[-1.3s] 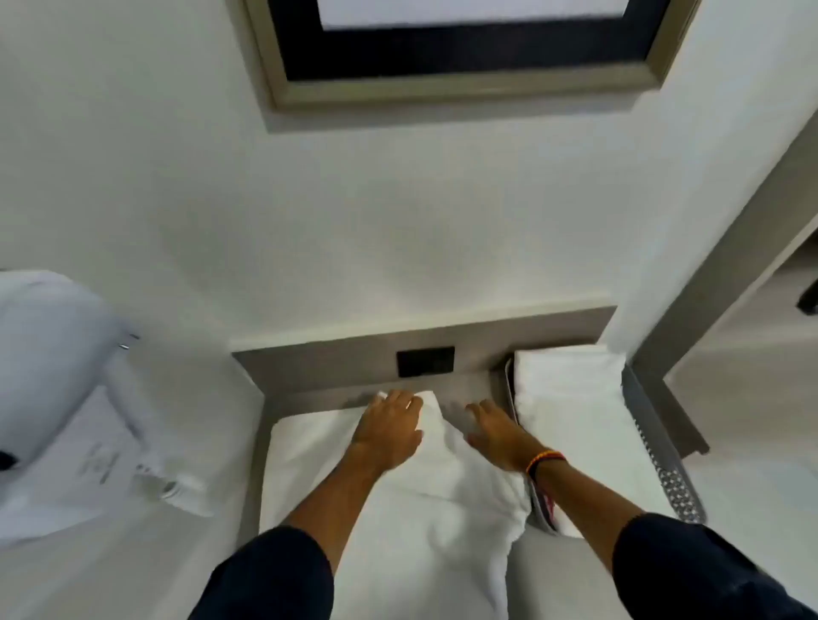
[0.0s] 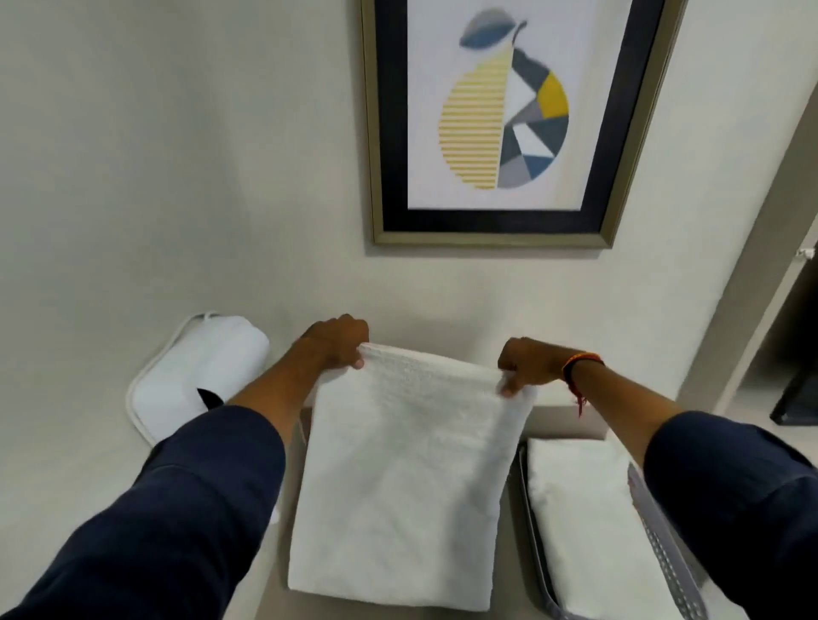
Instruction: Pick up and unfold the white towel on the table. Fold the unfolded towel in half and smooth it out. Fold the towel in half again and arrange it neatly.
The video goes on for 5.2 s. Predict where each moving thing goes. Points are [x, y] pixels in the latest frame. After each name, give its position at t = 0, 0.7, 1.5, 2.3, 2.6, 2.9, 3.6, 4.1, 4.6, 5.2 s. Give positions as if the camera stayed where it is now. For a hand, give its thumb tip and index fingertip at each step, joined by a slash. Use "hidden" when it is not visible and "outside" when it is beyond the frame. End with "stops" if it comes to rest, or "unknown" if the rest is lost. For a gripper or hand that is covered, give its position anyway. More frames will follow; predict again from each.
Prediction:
white towel: [403, 476] [415, 310] [404, 310] [415, 586] [411, 543] [417, 544] [410, 546] [410, 546] [411, 548] [412, 587]
left hand: [360, 366]/[360, 343] [294, 147]/[285, 140] [294, 143]/[281, 121] [311, 511]/[323, 506] [339, 469]/[339, 467] [354, 480]/[357, 476] [418, 575]/[401, 533] outside/[388, 574] outside/[367, 580] [350, 575]/[351, 567]
right hand: [509, 398]/[526, 378] [524, 115]/[516, 117] [520, 119]/[519, 115] [520, 519]/[506, 520] [483, 476]/[486, 478] [481, 483]/[479, 485] [435, 582]/[445, 539] outside/[440, 583] outside/[443, 583] [488, 564]/[482, 565]

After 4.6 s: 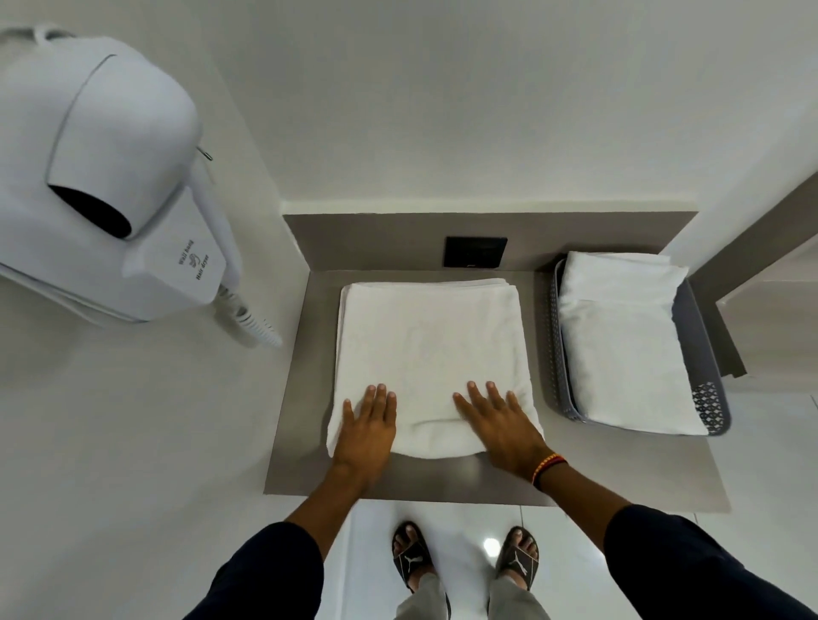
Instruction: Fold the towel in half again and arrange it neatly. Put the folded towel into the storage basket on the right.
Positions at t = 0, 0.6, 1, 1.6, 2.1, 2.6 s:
white towel: [432, 368] [438, 413] [443, 400] [440, 407] [447, 415] [484, 422]
left hand: [374, 438]/[386, 390] [369, 398]/[369, 388] [377, 367]/[380, 349] [445, 397]/[431, 357] [439, 382]/[402, 366] [475, 408]/[439, 361]
right hand: [491, 434]/[463, 393] [521, 390]/[514, 389] [501, 368]/[503, 349] [462, 400]/[466, 362] [462, 372]/[475, 334] [488, 417]/[511, 358]

